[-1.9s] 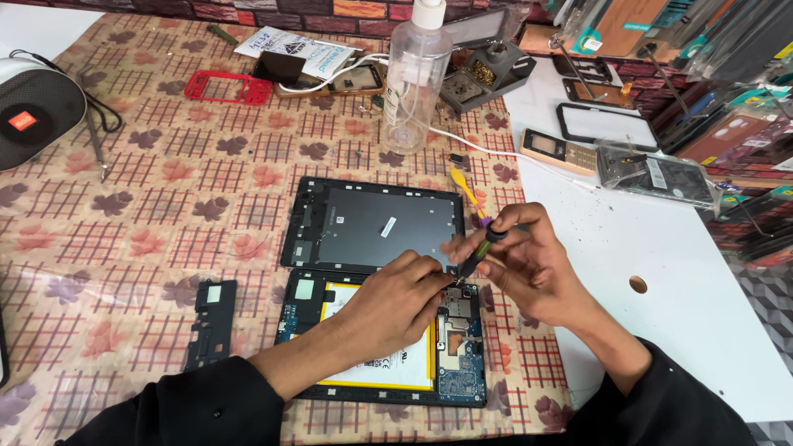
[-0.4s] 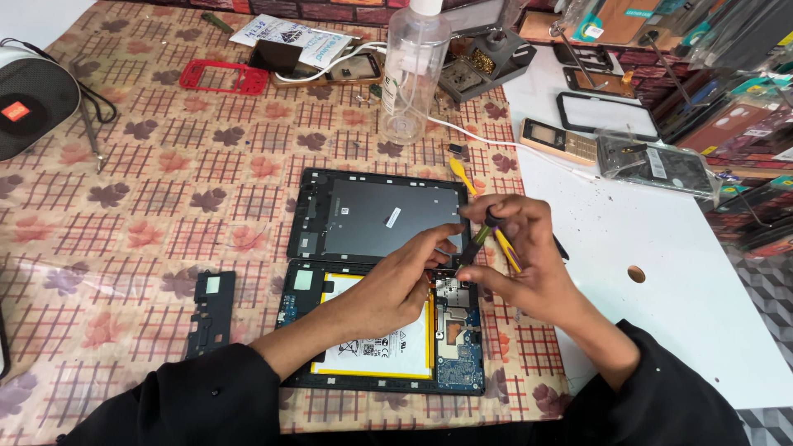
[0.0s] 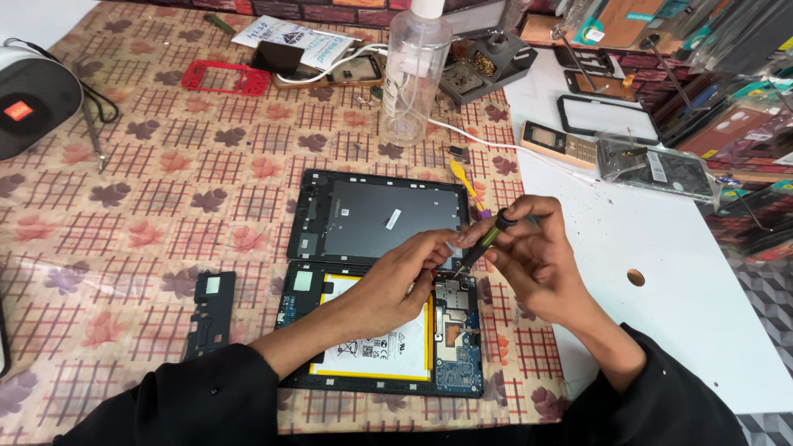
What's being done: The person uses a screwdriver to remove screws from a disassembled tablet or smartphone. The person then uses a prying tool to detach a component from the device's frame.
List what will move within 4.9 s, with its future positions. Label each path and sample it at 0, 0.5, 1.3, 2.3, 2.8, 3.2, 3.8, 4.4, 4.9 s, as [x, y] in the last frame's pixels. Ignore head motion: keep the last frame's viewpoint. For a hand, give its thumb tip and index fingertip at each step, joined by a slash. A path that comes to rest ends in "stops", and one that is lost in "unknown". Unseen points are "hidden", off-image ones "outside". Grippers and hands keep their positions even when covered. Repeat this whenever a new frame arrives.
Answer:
black and green precision screwdriver: [481, 244] [489, 234] [514, 220] [472, 244] [475, 243] [471, 250] [463, 249] stops
left hand: [429, 277]/[456, 239] [437, 267]/[453, 266] [440, 285]/[446, 270] [420, 258]/[422, 255] [420, 269]/[423, 266] [421, 274]/[425, 271] [428, 277]/[427, 268] stops
right hand: [483, 264]/[502, 219] [495, 246]/[520, 203] [514, 229]/[554, 187] [464, 261]/[500, 219] [464, 256]/[505, 212] [465, 260]/[490, 226] [462, 264]/[481, 220] [463, 264]/[485, 228] [462, 263]/[488, 221]

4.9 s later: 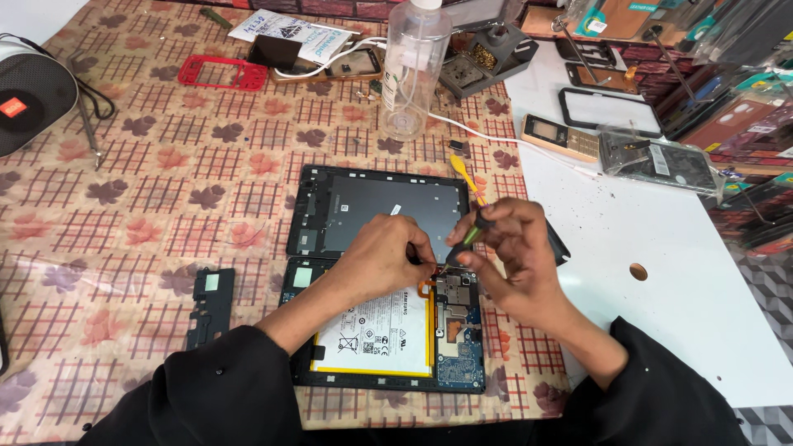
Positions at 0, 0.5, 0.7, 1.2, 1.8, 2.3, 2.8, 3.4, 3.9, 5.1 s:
black and green precision screwdriver: [465, 242] [476, 232] [478, 234] [499, 228] [485, 244] [487, 252] [487, 249] [481, 252] [480, 260] [474, 263]
left hand: [430, 271]/[427, 264] [429, 271]/[436, 263] [429, 276]/[436, 269] [424, 256]/[423, 249] [417, 241]/[421, 232] [429, 261]/[436, 255] [431, 262]/[435, 256] [444, 277]/[444, 269] [445, 283]/[446, 278] [441, 283]/[446, 281]
right hand: [463, 258]/[489, 216] [478, 248]/[510, 206] [479, 248]/[513, 207] [494, 243]/[532, 200] [484, 260]/[511, 216] [472, 270]/[514, 223] [473, 265]/[514, 222] [484, 267]/[510, 228] [481, 271]/[504, 234] [476, 282]/[504, 243]

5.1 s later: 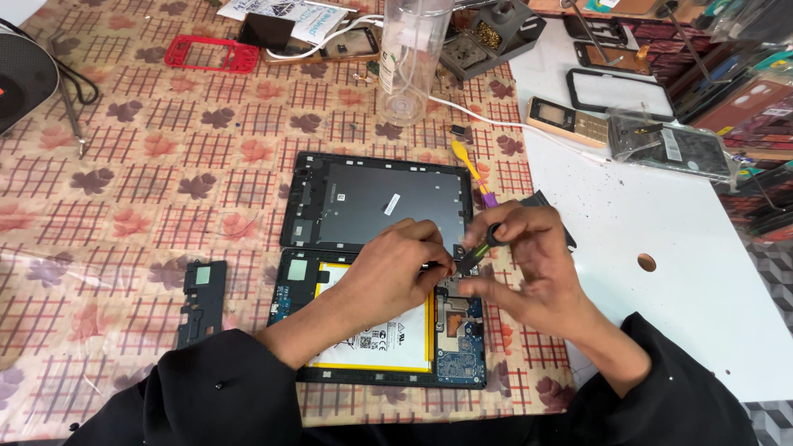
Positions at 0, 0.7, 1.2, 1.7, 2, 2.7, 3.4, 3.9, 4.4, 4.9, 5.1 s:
black and green precision screwdriver: [476, 254] [488, 241] [484, 244] [489, 244] [499, 236] [475, 256] [483, 259] [485, 258] [484, 257] [475, 255] [475, 258]
left hand: [441, 274]/[447, 271] [437, 275]/[449, 271] [436, 273]/[448, 268] [437, 276]/[449, 270] [449, 280]/[448, 273] [400, 226]/[429, 199] [418, 244]/[431, 236] [422, 248]/[435, 243] [427, 255]/[437, 251] [435, 290]/[438, 282] [435, 289]/[437, 282]
right hand: [478, 273]/[507, 234] [490, 256]/[519, 213] [488, 258]/[513, 216] [492, 257]/[521, 215] [501, 247]/[542, 206] [472, 275]/[502, 232] [463, 281]/[517, 237] [467, 279]/[520, 231] [465, 276]/[517, 230] [476, 271]/[501, 230] [475, 274]/[500, 233]

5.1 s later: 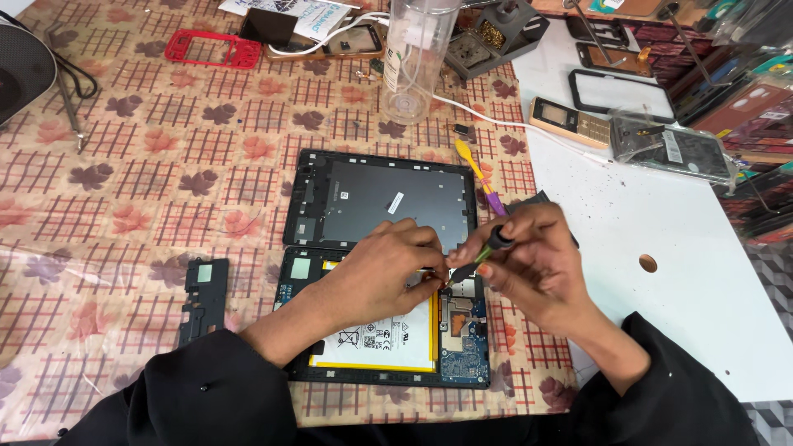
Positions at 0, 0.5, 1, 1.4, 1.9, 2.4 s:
black and green precision screwdriver: [478, 258] [483, 254] [484, 255] [494, 250] [517, 238] [510, 242]
right hand: [477, 273]/[504, 232] [478, 273]/[503, 231] [486, 265]/[512, 229] [495, 260]/[525, 224] [519, 245]/[561, 203] [514, 249]/[551, 206]

